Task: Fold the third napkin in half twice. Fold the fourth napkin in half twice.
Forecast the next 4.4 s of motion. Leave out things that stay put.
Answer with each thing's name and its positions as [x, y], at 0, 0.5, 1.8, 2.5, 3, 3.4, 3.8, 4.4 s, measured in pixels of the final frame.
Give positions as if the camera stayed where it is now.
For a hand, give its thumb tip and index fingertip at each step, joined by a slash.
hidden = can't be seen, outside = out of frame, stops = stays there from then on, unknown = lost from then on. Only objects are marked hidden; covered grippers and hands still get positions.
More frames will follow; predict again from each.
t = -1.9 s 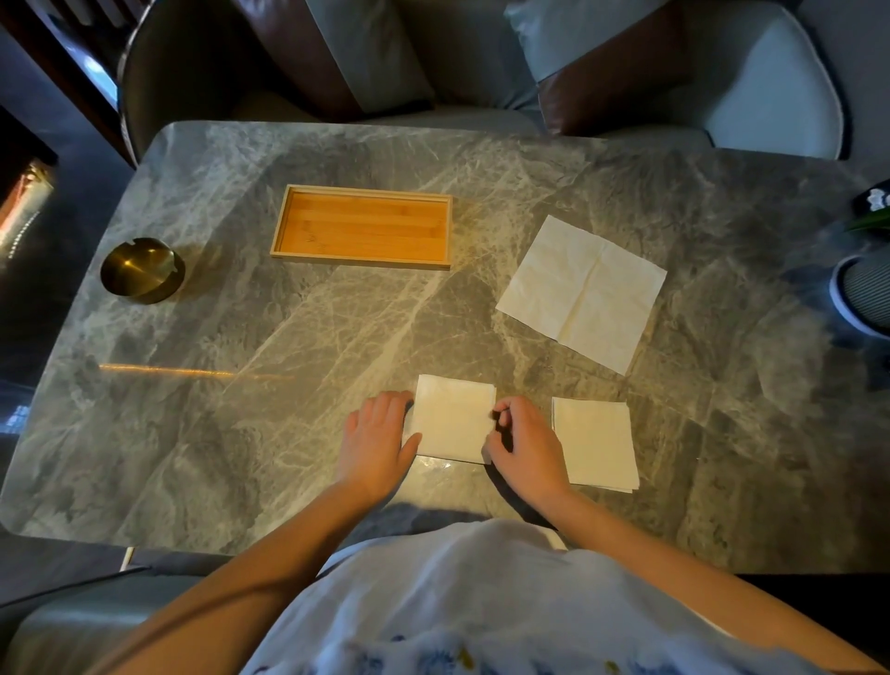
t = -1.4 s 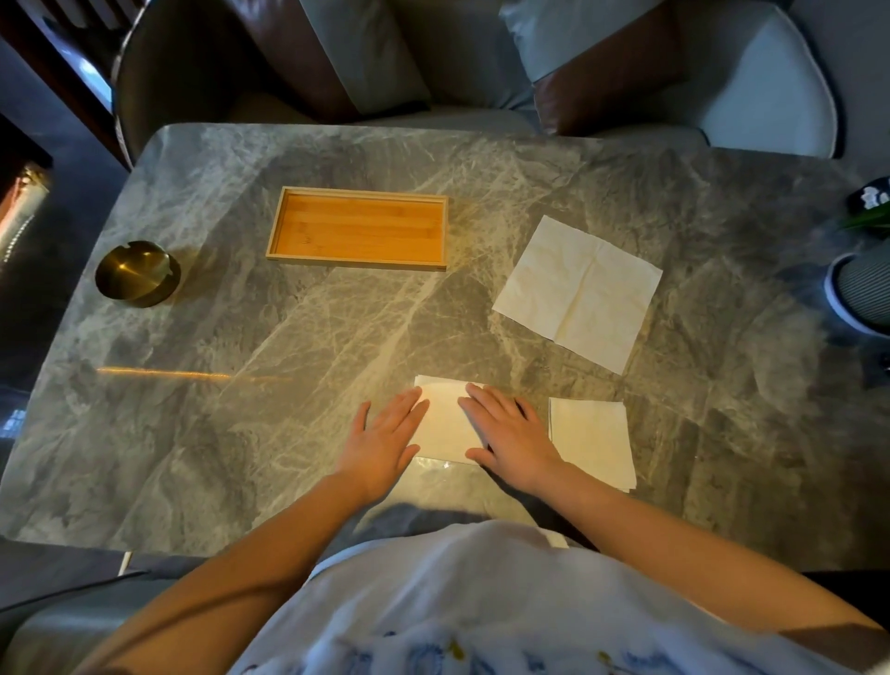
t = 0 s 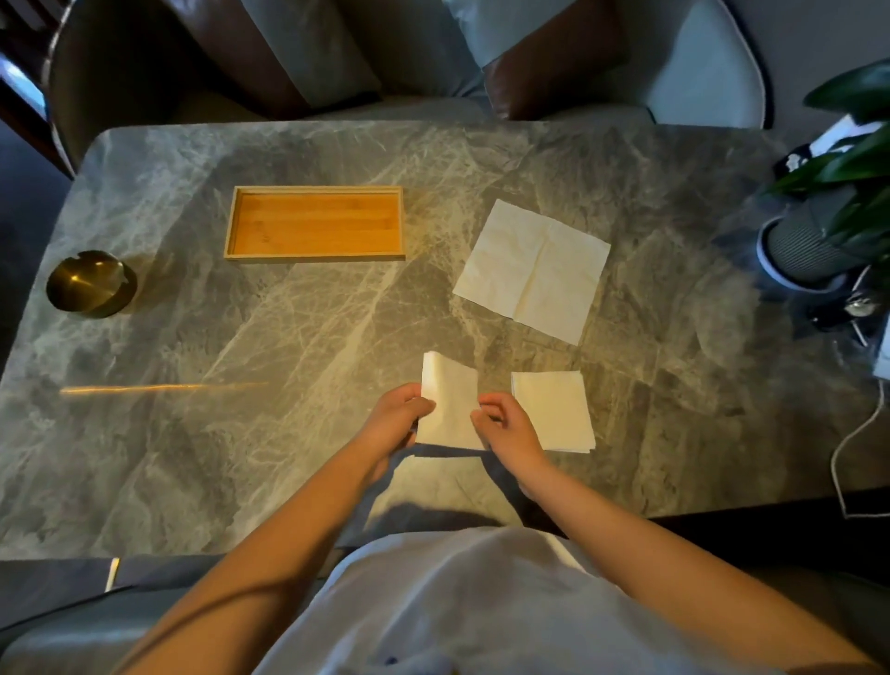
white paper napkin: [449, 402] [536, 404] [549, 409] [552, 408] [630, 385] [675, 370] stops
white paper napkin: [533, 270] [533, 270] [533, 270] [533, 270] [533, 270] [533, 270] [533, 270] [508, 302]
left hand: [428, 408]/[441, 401] [498, 410]/[505, 403] [534, 430]/[530, 374] [534, 423]/[508, 392] [607, 394]/[597, 378] [656, 376]/[649, 360] [605, 356]/[603, 328] [481, 359]/[467, 320]
right hand: [473, 413]/[475, 401] [568, 415]/[565, 407] [563, 439]/[553, 386] [572, 424]/[567, 376] [609, 398]/[608, 353] [634, 375]/[636, 345] [643, 369]/[640, 344] [576, 373]/[566, 330]

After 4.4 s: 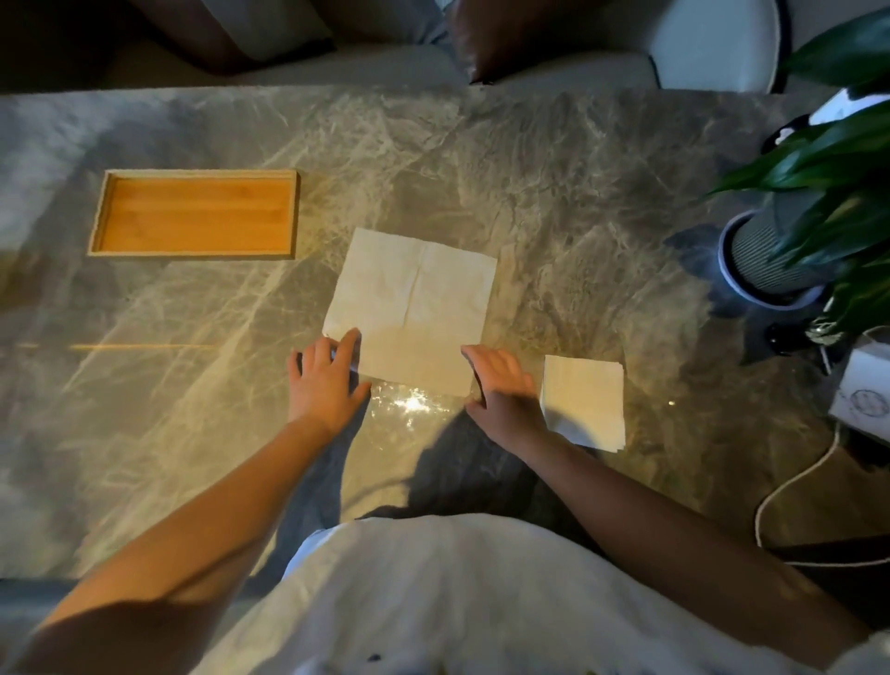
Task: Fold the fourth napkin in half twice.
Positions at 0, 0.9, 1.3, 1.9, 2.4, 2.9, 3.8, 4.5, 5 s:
white paper napkin: [410, 310] [384, 424] [385, 420] [391, 415] [389, 420] [384, 416] [376, 418] [378, 414] [356, 418]
left hand: [365, 379]/[353, 334] [305, 519]/[303, 453] [301, 458]/[310, 453] [297, 433]/[293, 435] [301, 437]/[299, 423] [286, 420]/[288, 426] [288, 431]/[278, 395] [316, 435]/[306, 388] [319, 435]/[342, 394]
right hand: [470, 399]/[464, 349] [448, 460]/[437, 454] [448, 453]/[445, 441] [456, 439]/[453, 431] [445, 443]/[453, 431] [449, 448]/[460, 414] [445, 441]/[449, 419] [425, 444]/[433, 395] [404, 453]/[405, 426]

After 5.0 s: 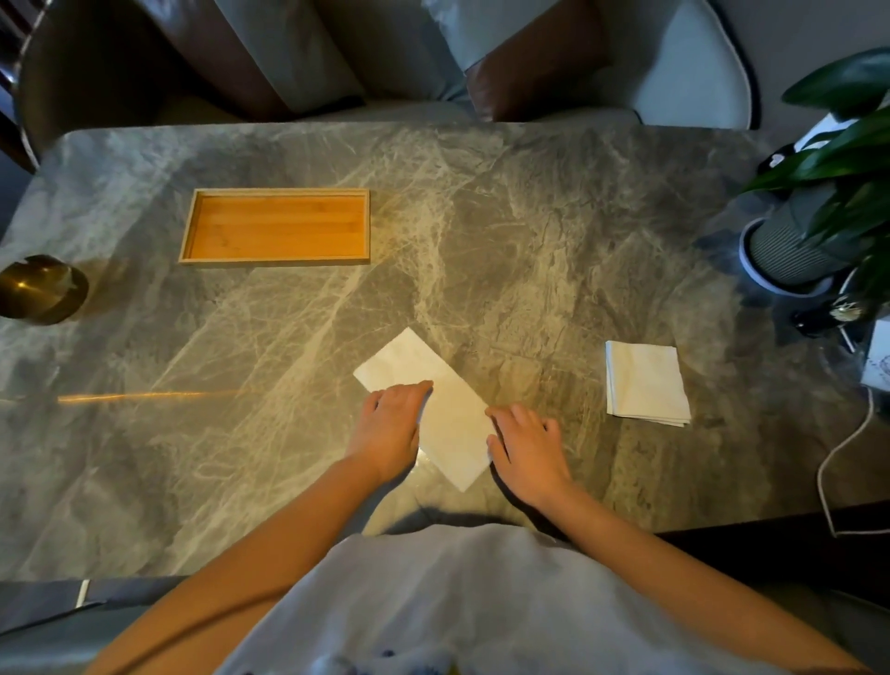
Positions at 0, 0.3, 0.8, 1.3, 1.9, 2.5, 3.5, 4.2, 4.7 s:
left hand: [411, 417]/[429, 379] [398, 427]/[416, 397] [385, 441]/[405, 409] [390, 428]/[405, 430] [398, 429]/[399, 438] [393, 432]/[396, 443] [427, 439]/[424, 390] [404, 433]/[400, 399] [424, 428]/[425, 442]
right hand: [491, 433]/[486, 410] [471, 486]/[461, 456] [453, 439]/[448, 435] [452, 471]/[447, 416] [474, 441]/[472, 432] [473, 432]/[476, 418] [449, 431]/[448, 383] [468, 449]/[470, 386] [470, 451]/[472, 387]

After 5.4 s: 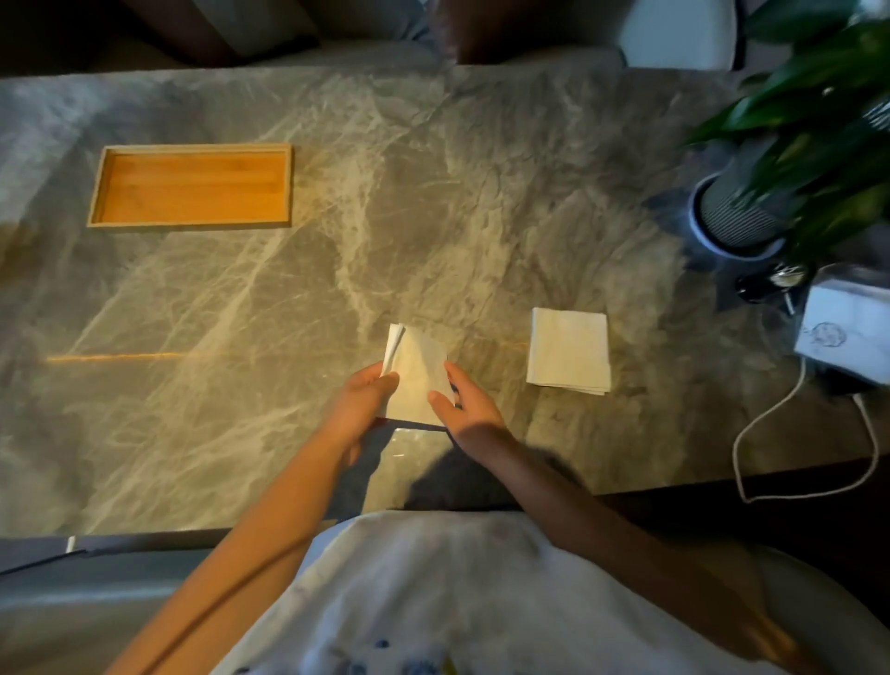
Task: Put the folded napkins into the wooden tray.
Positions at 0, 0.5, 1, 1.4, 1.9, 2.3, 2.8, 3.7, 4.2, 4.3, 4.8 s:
white paper napkin: [417, 377] [575, 356] [572, 347] [570, 349] [569, 350] [571, 350] [574, 350] [465, 350] [289, 278] [266, 254] [240, 178]
left hand: [394, 379]/[413, 376] [532, 351]/[547, 342] [539, 348]/[536, 331] [538, 352]/[536, 335] [546, 368]/[533, 342] [561, 352]/[536, 340] [564, 352]/[536, 337] [445, 365]/[445, 345] [251, 300]/[261, 276] [231, 274]/[240, 252] [213, 193]/[219, 169]
right hand: [428, 392]/[440, 362] [603, 366]/[616, 344] [605, 358]/[598, 338] [597, 360]/[594, 334] [580, 372]/[589, 327] [577, 377]/[588, 328] [583, 375]/[589, 327] [496, 354]/[491, 355] [336, 279]/[313, 275] [315, 254]/[288, 247] [274, 190]/[267, 184]

